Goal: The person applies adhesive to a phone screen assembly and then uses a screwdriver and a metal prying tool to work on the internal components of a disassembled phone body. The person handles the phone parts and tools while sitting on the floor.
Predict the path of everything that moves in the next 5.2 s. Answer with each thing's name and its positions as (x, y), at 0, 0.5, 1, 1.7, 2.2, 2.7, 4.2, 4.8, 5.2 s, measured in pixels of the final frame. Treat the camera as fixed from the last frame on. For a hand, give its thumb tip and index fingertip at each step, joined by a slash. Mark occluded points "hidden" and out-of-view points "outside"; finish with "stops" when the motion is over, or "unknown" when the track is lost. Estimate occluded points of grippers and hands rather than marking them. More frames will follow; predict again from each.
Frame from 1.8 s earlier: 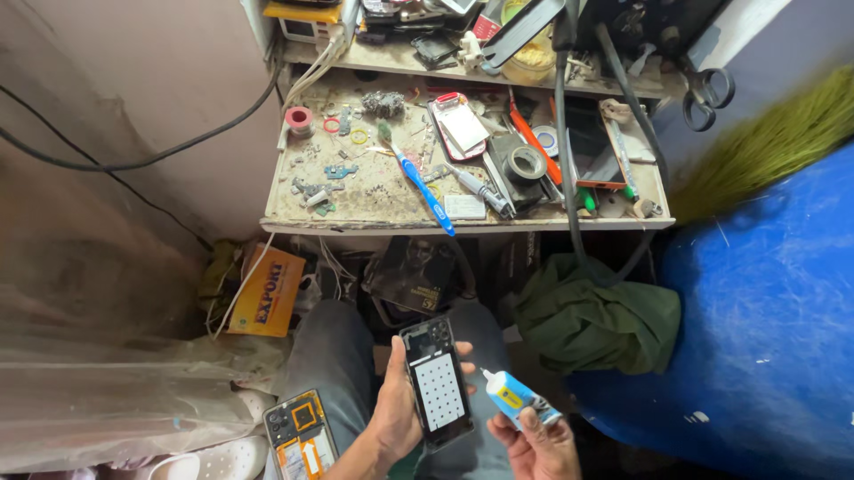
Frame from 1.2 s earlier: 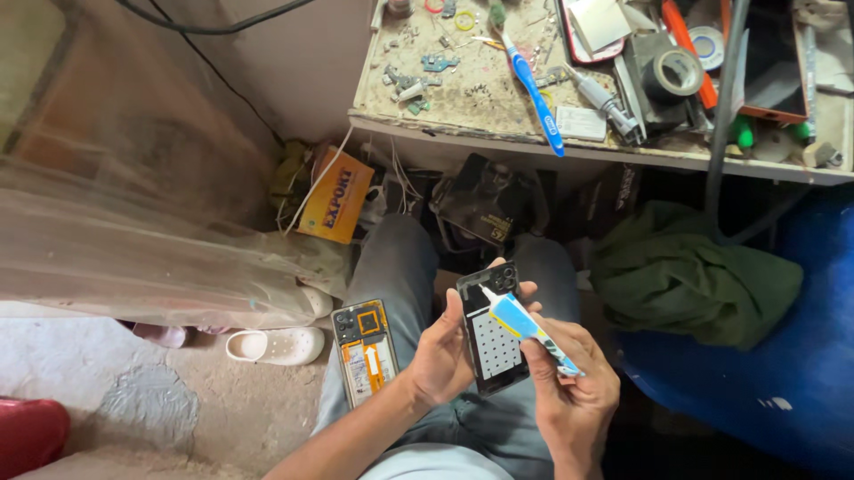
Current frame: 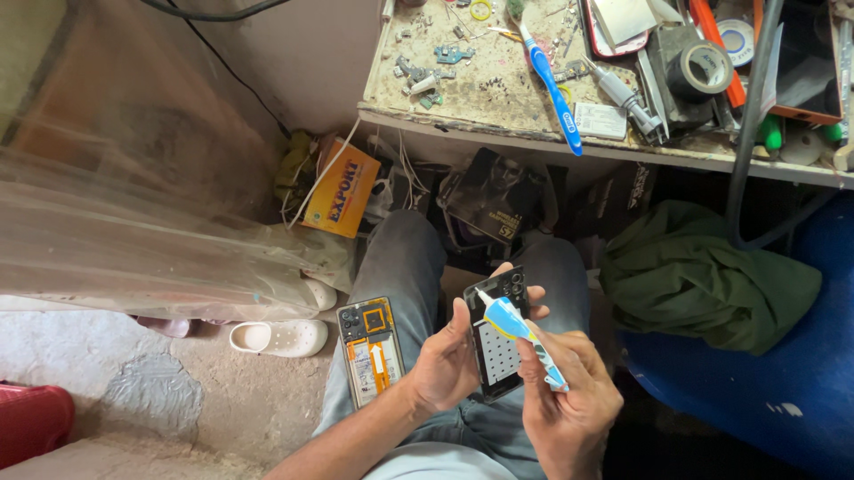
black phone back cover with white dotted inner patch: (500, 335) (502, 332) (500, 336) (502, 340) (500, 339) (501, 341) (490, 321) (481, 305) (477, 299)
blue and white adhesive tube: (522, 337) (517, 338) (529, 333) (531, 336) (533, 335) (543, 333) (560, 348) (555, 364) (555, 375)
left hand: (453, 297)/(508, 266) (453, 300)/(511, 267) (453, 299)/(510, 268) (455, 304)/(512, 272) (453, 304)/(510, 272) (454, 305)/(510, 275) (441, 296)/(498, 253) (431, 281)/(489, 238) (425, 274)/(480, 228)
right hand: (518, 346)/(525, 325) (516, 345)/(524, 328) (527, 341)/(533, 326) (530, 343)/(536, 326) (531, 340)/(537, 325) (542, 338)/(549, 321) (557, 349)/(566, 344) (554, 364)/(563, 356) (554, 376)/(562, 368)

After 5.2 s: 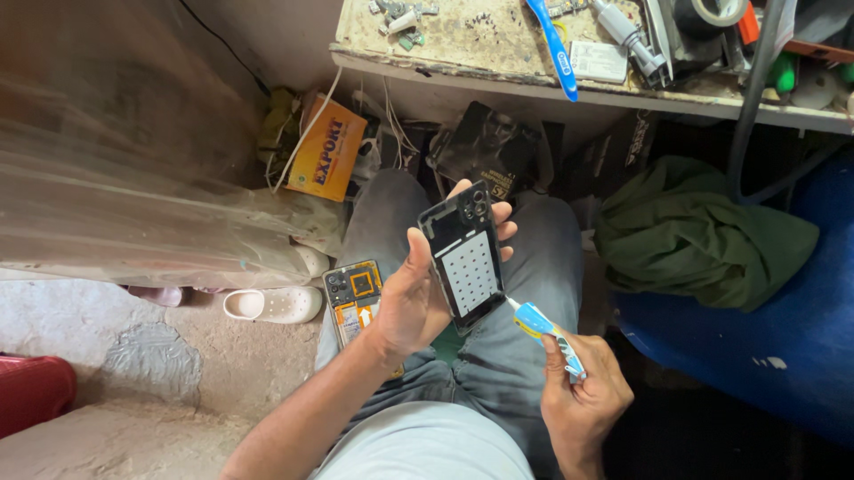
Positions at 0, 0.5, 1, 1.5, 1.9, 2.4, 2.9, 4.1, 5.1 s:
black phone back cover with white dotted inner patch: (464, 257) (463, 255) (459, 256) (450, 258) (456, 262) (462, 264) (467, 277) (483, 302) (475, 277)
blue and white adhesive tube: (546, 335) (542, 341) (520, 352) (503, 359) (502, 351) (502, 339) (503, 326) (526, 301) (549, 344)
left hand: (407, 231)/(468, 181) (406, 229)/(465, 179) (408, 228)/(467, 180) (402, 230)/(464, 180) (409, 239)/(472, 189) (420, 240)/(482, 197) (428, 253)/(494, 213) (446, 273)/(514, 240) (425, 230)/(492, 204)
right hand: (545, 335)/(554, 327) (539, 343)/(547, 334) (518, 355)/(524, 341) (501, 362)/(509, 349) (500, 356)/(507, 343) (500, 344)/(506, 329) (501, 331)/(509, 316) (523, 301)/(534, 290) (547, 350)/(552, 345)

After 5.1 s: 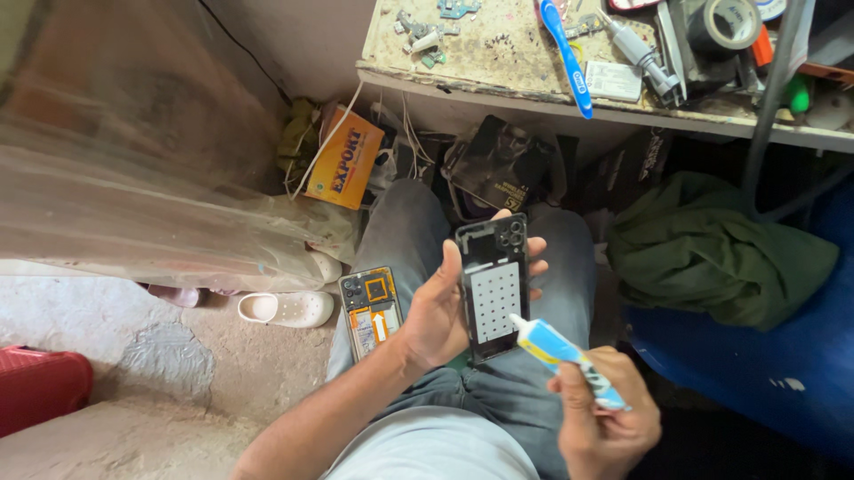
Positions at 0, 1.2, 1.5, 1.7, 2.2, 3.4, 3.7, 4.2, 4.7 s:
black phone back cover with white dotted inner patch: (495, 288) (572, 318) (560, 302) stops
blue and white adhesive tube: (566, 359) (638, 351) (627, 344) (606, 353) (595, 359) (293, 223) (357, 231) (364, 237) (366, 238)
small white adhesive tube cap: (424, 43) (424, 43) (424, 43) (424, 43) (424, 43) (475, 12) (425, 180) (427, 207) (429, 213)
left hand: (444, 241)/(510, 217) (570, 308)/(554, 244) (554, 296)/(531, 257) (511, 288)/(504, 259) (491, 313)/(496, 276) (316, 237)/(304, 197) (386, 249)/(358, 192) (397, 256)/(368, 198) (392, 256)/(367, 197)
right hand: (564, 364)/(568, 359) (654, 365)/(646, 338) (642, 357)/(632, 329) (617, 359)/(611, 336) (617, 370)/(588, 331) (450, 11)/outside (417, 180)/(409, 162) (421, 204)/(409, 199) (410, 217)/(411, 207)

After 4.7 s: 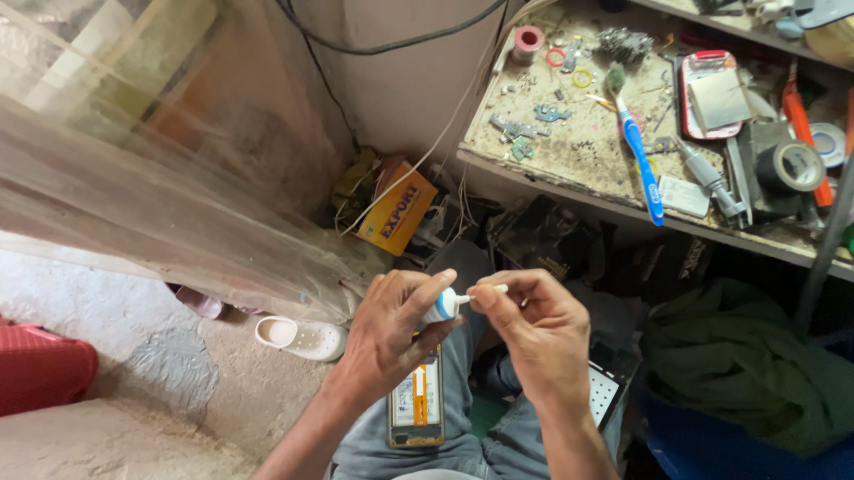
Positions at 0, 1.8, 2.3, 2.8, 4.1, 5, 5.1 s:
black phone back cover with white dotted inner patch: (603, 387) (603, 387) (597, 410) (658, 435) (565, 432) (471, 345) (471, 345)
phone body with exposed battery and orange tape: (416, 389) (416, 389) (416, 389) (416, 389) (427, 365) (471, 350) (471, 350)
right hand: (483, 295)/(482, 285) (726, 377)/(742, 371) (581, 414)/(642, 401) (651, 436)/(651, 419) (615, 422)/(559, 376) (452, 376)/(490, 327) (452, 378)/(489, 328)

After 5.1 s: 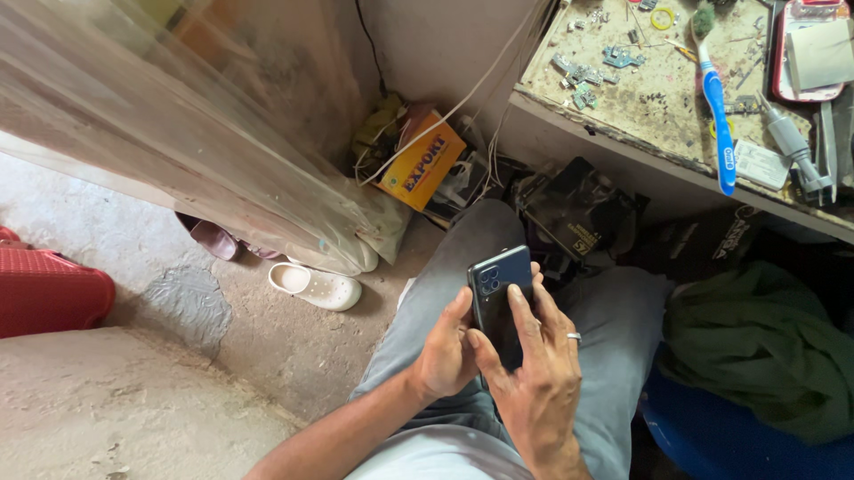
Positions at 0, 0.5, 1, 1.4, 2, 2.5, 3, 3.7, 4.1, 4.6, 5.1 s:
black phone back cover with white dotted inner patch: (503, 304) (504, 315) (510, 356) (513, 360) (513, 373) (507, 378) (507, 375) (537, 336) (541, 333) (536, 334) (535, 383)
phone body with exposed battery and orange tape: (498, 309) (500, 318) (508, 351) (511, 356) (510, 368) (504, 374) (505, 371) (531, 333) (534, 331) (527, 333) (527, 380)
left hand: (465, 287)/(522, 270) (482, 307)/(530, 278) (491, 335)/(521, 319) (491, 326)/(496, 330) (500, 324)/(504, 333) (498, 312)/(504, 323) (504, 324)/(508, 327) (525, 366)/(538, 292) (528, 367)/(543, 295) (524, 362)/(538, 298) (522, 376)/(521, 366)
right hand: (474, 336)/(518, 289) (467, 344)/(513, 295) (549, 321)/(542, 305) (545, 340)/(541, 321) (541, 341)/(536, 323) (513, 341)/(530, 301) (531, 340)/(530, 320) (521, 344)/(565, 294) (525, 347)/(567, 303) (515, 345)/(563, 302) (537, 357)/(540, 338)

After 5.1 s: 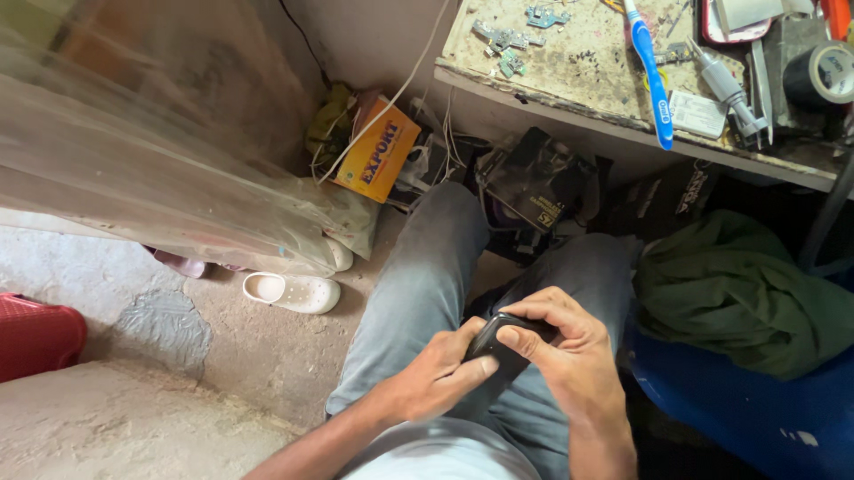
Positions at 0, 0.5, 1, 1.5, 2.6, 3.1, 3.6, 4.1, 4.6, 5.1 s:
black phone back cover with white dotted inner patch: (496, 363) (484, 377) (501, 324) (497, 336) (496, 366) stops
phone body with exposed battery and orange tape: (492, 360) (483, 373) (487, 324) (483, 336) (473, 349) (469, 351) (471, 351) (472, 352) (469, 352) (464, 353)
left hand: (490, 355)/(490, 345) (487, 335)/(480, 352) (500, 356)/(502, 292) (511, 382)/(504, 286) (460, 308)/(473, 290) (458, 305)/(471, 297) (456, 313)/(475, 291) (457, 309)/(477, 291) (454, 305)/(469, 301) (449, 303)/(463, 301)
right hand: (501, 335)/(503, 315) (503, 337)/(499, 320) (501, 321)/(533, 276) (499, 333)/(528, 283) (493, 339)/(520, 292) (493, 339)/(515, 296) (490, 337)/(514, 295) (492, 338)/(514, 296) stops

